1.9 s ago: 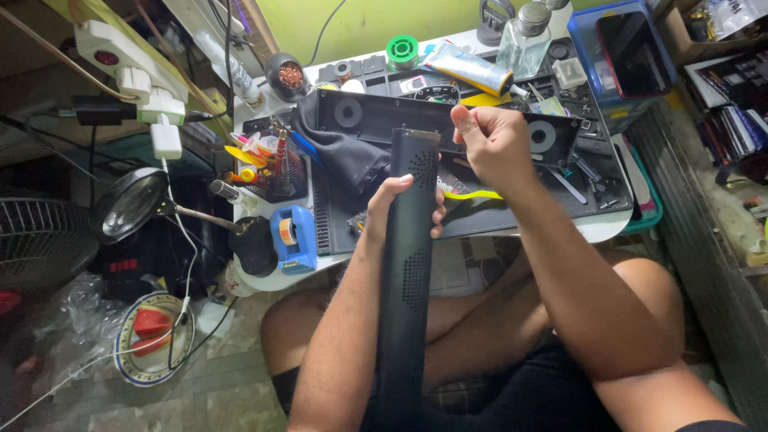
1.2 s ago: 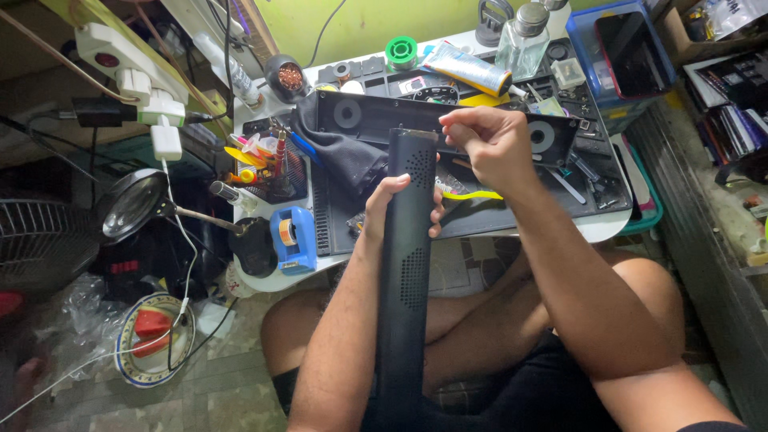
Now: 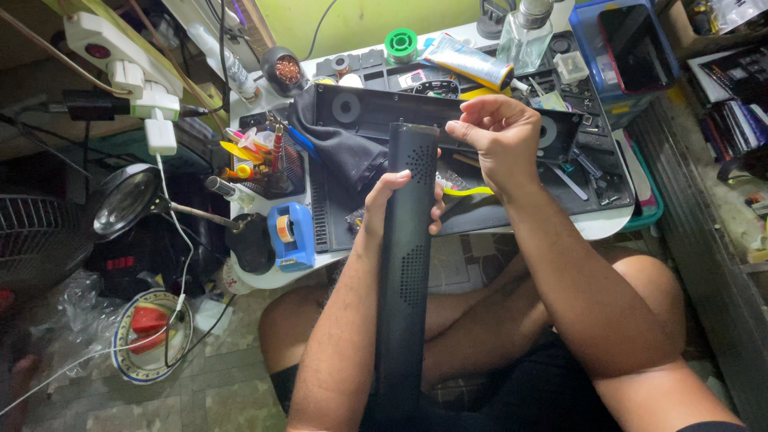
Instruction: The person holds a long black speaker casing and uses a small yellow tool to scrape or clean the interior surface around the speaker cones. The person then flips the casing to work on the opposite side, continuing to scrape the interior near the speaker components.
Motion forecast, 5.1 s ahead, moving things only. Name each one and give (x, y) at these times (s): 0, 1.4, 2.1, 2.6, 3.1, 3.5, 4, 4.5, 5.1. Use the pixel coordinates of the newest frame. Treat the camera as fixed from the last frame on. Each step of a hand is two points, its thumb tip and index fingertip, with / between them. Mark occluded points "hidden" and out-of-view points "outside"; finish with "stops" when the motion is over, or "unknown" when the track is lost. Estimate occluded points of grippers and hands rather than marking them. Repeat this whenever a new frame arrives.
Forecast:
left hand: (404, 165)/(446, 186) (409, 176)/(443, 157) (430, 182)/(439, 184) stops
right hand: (444, 120)/(462, 103) (465, 117)/(466, 84) (412, 141)/(424, 121) (434, 109)/(434, 140) (430, 122)/(429, 131) (427, 126)/(429, 128) (416, 134)/(423, 130) (418, 125)/(425, 135) (476, 88)/(459, 116)

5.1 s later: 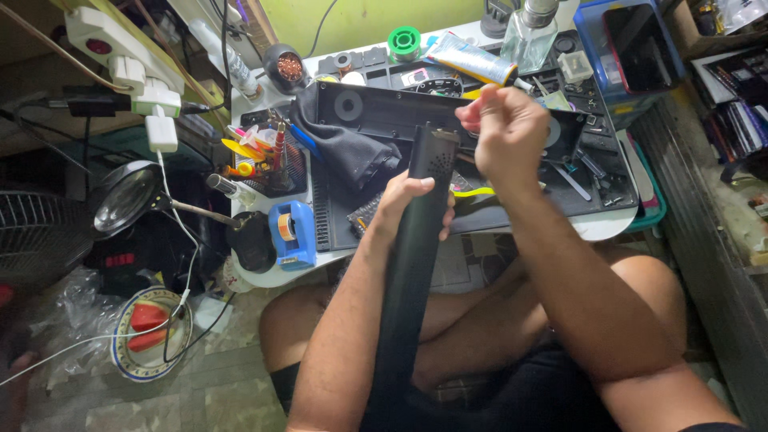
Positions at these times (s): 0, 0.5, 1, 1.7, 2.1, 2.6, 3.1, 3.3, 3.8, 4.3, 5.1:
right hand: (482, 87)/(464, 115) (418, 134)/(428, 115) (498, 80)/(478, 115) (430, 129)/(438, 129) (436, 122)/(431, 131) (432, 126)/(432, 126) (425, 129)/(429, 123) (433, 127)/(429, 127) (435, 120)/(423, 118) (432, 122)/(430, 130) (444, 117)/(437, 124)

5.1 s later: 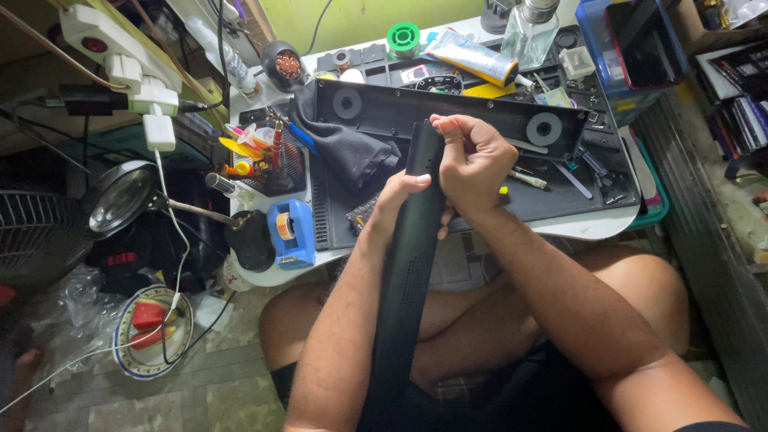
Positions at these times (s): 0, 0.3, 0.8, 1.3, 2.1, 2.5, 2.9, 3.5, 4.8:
left hand: (432, 180)/(438, 183) (427, 177)/(437, 184) (425, 176)/(444, 187) (431, 180)/(443, 183) (408, 164)/(447, 183) (408, 173)/(447, 151) (409, 173)/(449, 153) (409, 172)/(449, 161) (407, 173)/(448, 152)
right hand: (442, 114)/(436, 121) (441, 113)/(437, 121) (426, 126)/(427, 120) (458, 103)/(448, 120) (443, 110)/(438, 128) (473, 90)/(463, 142) (444, 111)/(446, 103) (456, 104)/(450, 83) (472, 99)/(487, 92)

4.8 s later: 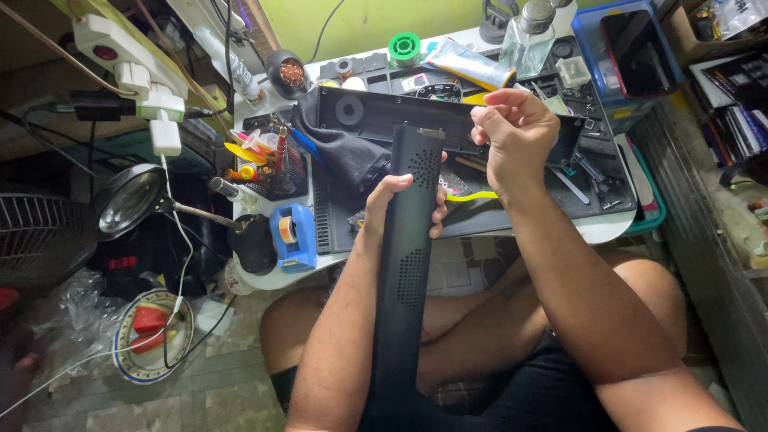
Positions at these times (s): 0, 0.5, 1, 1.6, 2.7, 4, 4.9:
left hand: (407, 179)/(447, 158) (408, 180)/(448, 157) (419, 183)/(448, 189) (427, 186)/(440, 192) (422, 183)/(444, 189) stops
right hand: (471, 107)/(484, 101) (464, 106)/(482, 83) (417, 140)/(431, 121) (439, 117)/(437, 135) (429, 130)/(433, 133) (448, 118)/(430, 125) (436, 126)/(431, 127)

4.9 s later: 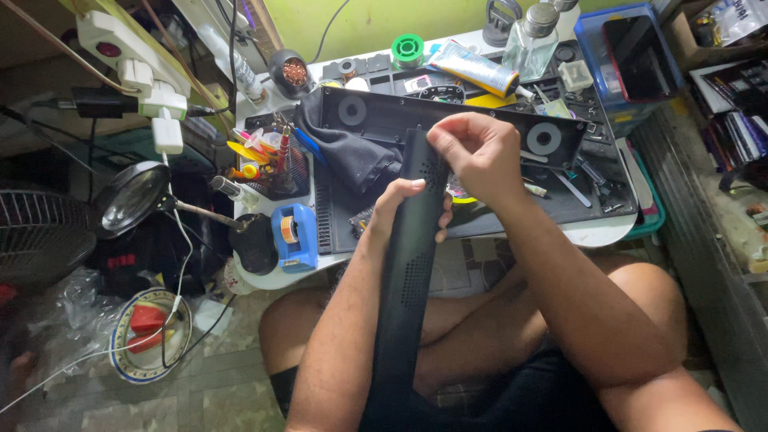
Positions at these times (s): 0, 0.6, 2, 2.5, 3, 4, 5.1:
left hand: (422, 182)/(446, 194) (423, 181)/(446, 199) (415, 177)/(447, 195) (416, 178)/(450, 199) (416, 183)/(449, 202) (419, 176)/(451, 197) (418, 164)/(451, 194)
right hand: (441, 128)/(436, 129) (443, 119)/(437, 127) (435, 132)/(432, 131) (433, 135)/(432, 134) (444, 132)/(440, 135) (445, 124)/(440, 133) (461, 109)/(443, 129)

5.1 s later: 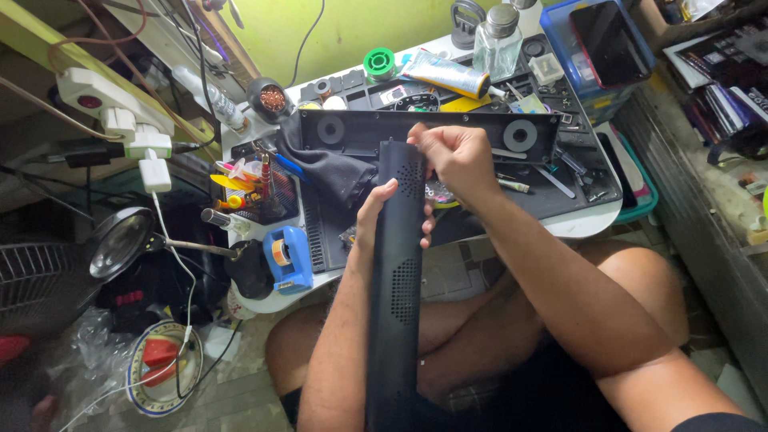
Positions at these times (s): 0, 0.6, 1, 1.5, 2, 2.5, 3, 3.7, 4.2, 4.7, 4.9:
left hand: (393, 176)/(430, 202) (386, 175)/(427, 202) (389, 176)/(429, 204) (386, 175)/(428, 204) (388, 176)/(429, 206) (385, 176)/(427, 207) (387, 177)/(427, 208) (381, 178)/(428, 202) (369, 179)/(433, 190) (376, 194)/(423, 191) (372, 181)/(427, 187)
right hand: (428, 119)/(414, 139) (421, 130)/(410, 137) (410, 145)/(409, 147) (418, 138)/(410, 144) (411, 144)/(410, 150) (408, 149)/(409, 152) (406, 144)/(411, 149) (439, 114)/(411, 139) (401, 161)/(404, 138) (400, 180)/(401, 147) (394, 165)/(401, 155)

